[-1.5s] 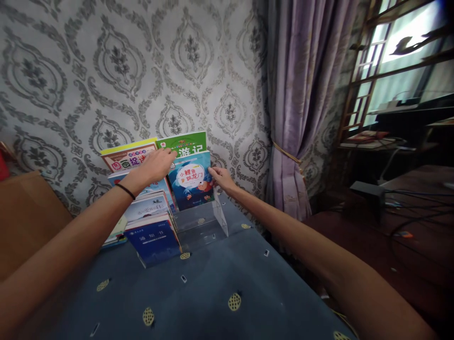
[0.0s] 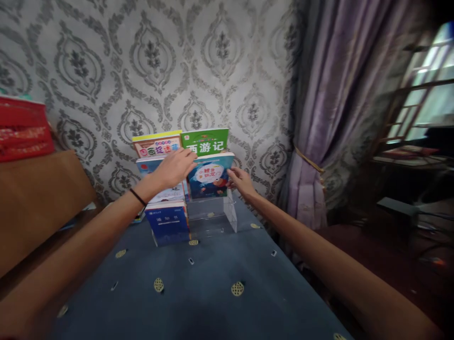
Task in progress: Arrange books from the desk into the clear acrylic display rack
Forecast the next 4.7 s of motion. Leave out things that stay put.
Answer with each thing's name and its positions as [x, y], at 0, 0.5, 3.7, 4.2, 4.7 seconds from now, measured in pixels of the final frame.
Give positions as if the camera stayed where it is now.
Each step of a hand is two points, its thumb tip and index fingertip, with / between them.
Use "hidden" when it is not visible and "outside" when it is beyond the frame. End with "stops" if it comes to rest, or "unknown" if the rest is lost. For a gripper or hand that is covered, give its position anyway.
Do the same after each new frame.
left hand: [198, 164]/[196, 163] [139, 233]/[143, 233] unknown
right hand: [226, 170]/[227, 171] [225, 206]/[226, 204] unknown

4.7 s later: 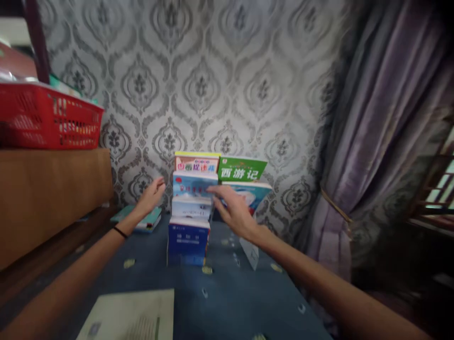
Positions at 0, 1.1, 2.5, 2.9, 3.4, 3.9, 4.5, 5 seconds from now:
cream and green book: [131, 317] [129, 337] outside outside outside outside outside outside
left hand: [164, 186]/[165, 179] [123, 309]/[126, 288] outside outside [131, 283]/[130, 273] [133, 328]/[140, 296] [134, 326]/[140, 298] [135, 325]/[140, 300]
right hand: [214, 198]/[204, 193] [153, 313]/[160, 287] outside outside outside outside/[137, 326] [161, 304]/[164, 280] outside/[168, 319]

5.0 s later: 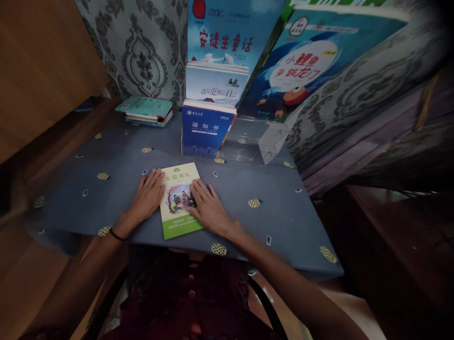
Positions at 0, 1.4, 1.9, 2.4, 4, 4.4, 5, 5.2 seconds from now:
cream and green book: [182, 199] [177, 187] [180, 190] [184, 193] [231, 173] [224, 170] stops
right hand: [185, 207]/[187, 185] [172, 187]/[175, 171] unknown

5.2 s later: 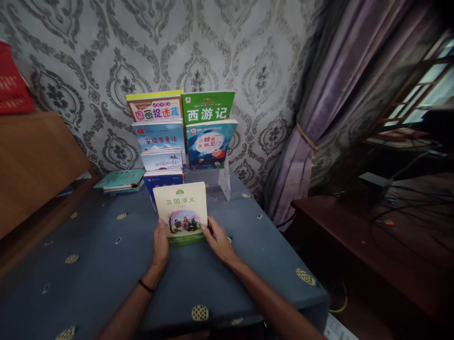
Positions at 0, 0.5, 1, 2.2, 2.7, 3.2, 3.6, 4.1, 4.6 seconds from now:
cream and green book: [183, 215] [184, 217] [204, 192] [213, 146] [211, 128] [212, 127] [211, 126] [211, 130] [209, 139]
left hand: [162, 215]/[173, 215] [163, 218]/[171, 221] [183, 190]/[184, 189] unknown
right hand: [202, 224]/[199, 224] [204, 226]/[199, 222] [223, 194]/[216, 196] [226, 149]/[222, 153] [224, 136]/[223, 138] [224, 136]/[223, 136] [225, 135]/[223, 137] [225, 139]/[222, 139] [224, 146]/[222, 144]

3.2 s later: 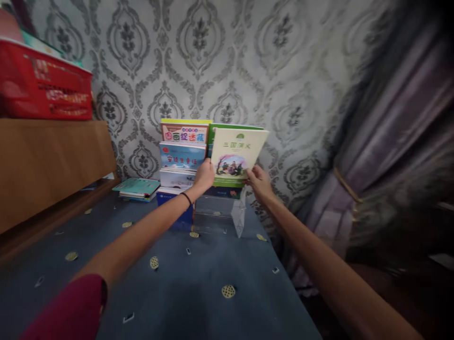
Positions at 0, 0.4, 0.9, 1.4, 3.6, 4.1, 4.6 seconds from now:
cream and green book: [235, 158] [232, 157] [231, 160] [227, 168] [223, 174] stops
left hand: [211, 164]/[214, 166] [209, 161]/[211, 156] [210, 162]/[212, 156] [207, 166]/[209, 159] unknown
right hand: [246, 169]/[245, 168] [247, 168]/[245, 169] [247, 171]/[243, 171] [244, 178]/[242, 175] [246, 183]/[243, 181] stops

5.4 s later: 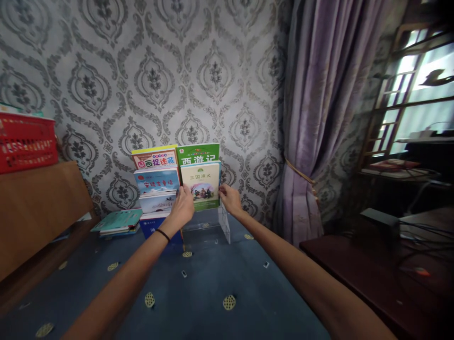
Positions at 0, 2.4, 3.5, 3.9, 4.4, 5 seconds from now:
teal book: [118, 221] [109, 219] [88, 326] [104, 331] [100, 332] [95, 338]
left hand: [188, 201]/[188, 184] [121, 231]/[128, 227] outside [131, 298]/[137, 277] [111, 283]/[116, 269] [106, 285]/[112, 274]
right hand: [220, 192]/[217, 189] [127, 335]/outside [136, 297]/[128, 295] [133, 317]/[131, 294] [127, 313]/[133, 287] outside/[137, 312]

